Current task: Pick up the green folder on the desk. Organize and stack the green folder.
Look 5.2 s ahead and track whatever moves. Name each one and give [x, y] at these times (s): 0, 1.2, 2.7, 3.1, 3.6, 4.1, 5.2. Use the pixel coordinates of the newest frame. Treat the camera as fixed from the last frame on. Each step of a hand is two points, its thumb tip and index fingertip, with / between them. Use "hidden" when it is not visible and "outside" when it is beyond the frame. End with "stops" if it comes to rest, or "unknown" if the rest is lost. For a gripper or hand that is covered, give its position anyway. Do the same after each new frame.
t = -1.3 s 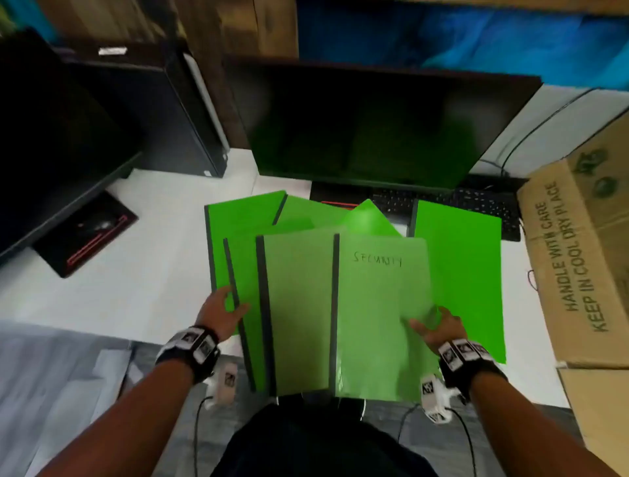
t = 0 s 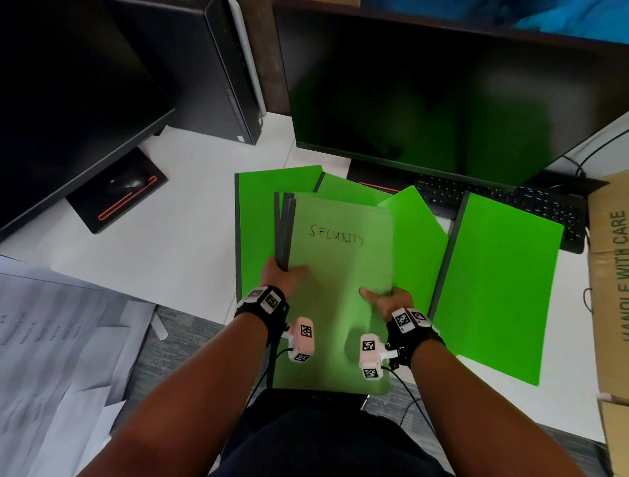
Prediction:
stack of green folders, including one marked SECURITY: [334, 293] [384, 312] [356, 293] [315, 280] [317, 274] [311, 277] [363, 267]
bright green folder with dark spine: [261, 226] [264, 218] [292, 216] [251, 205] [257, 191] [256, 193] hidden
green folder labelled Permits: [346, 193] [308, 243] [332, 283] [291, 274] [293, 265] [291, 270] hidden
bright green folder with dark spine: [415, 246] [415, 246] [415, 246] [415, 246] [415, 246] [460, 357] hidden
bright green folder with dark spine: [499, 285] [499, 285] [499, 285] [500, 285] [415, 271] [404, 271] [378, 275]
left hand: [310, 266]/[294, 265] [288, 258]/[241, 260] [284, 286]/[291, 278] [255, 283]/[236, 286] [256, 275]/[260, 266] [250, 278]/[259, 266] [311, 275]/[307, 263]
right hand: [361, 288]/[377, 290] [424, 311]/[430, 308] [410, 263]/[408, 272] [453, 313]/[504, 310] [420, 308]/[474, 298] [424, 287]/[472, 278] [418, 294]/[435, 279]

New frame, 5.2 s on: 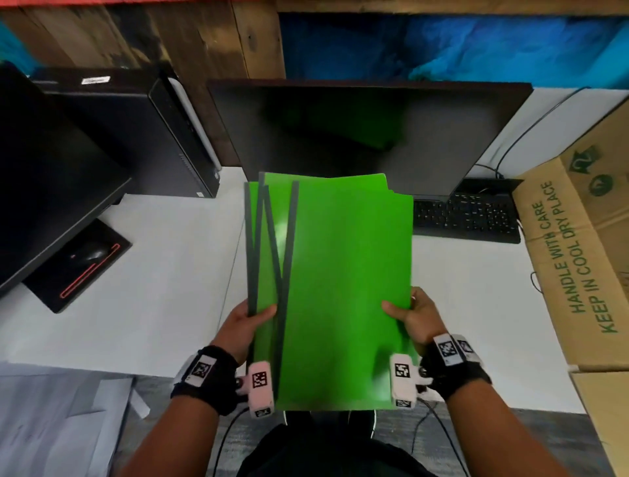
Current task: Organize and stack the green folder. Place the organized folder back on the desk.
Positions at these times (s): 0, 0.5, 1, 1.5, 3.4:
stack of green folders, including one marked SECURITY: [329, 292] [348, 226] [359, 244] [352, 264] [188, 286]
bright green folder with dark spine: [344, 297] [356, 241] [362, 251] [353, 270] [177, 284]
left hand: [280, 310]/[277, 299] [303, 275]/[272, 252] [307, 279]/[283, 250] [265, 210]/[278, 214] [140, 276]/[144, 273]
right hand: [384, 307]/[397, 291] [386, 282]/[390, 256] [391, 273]/[402, 251] [387, 277]/[396, 258] [215, 276]/[233, 262]

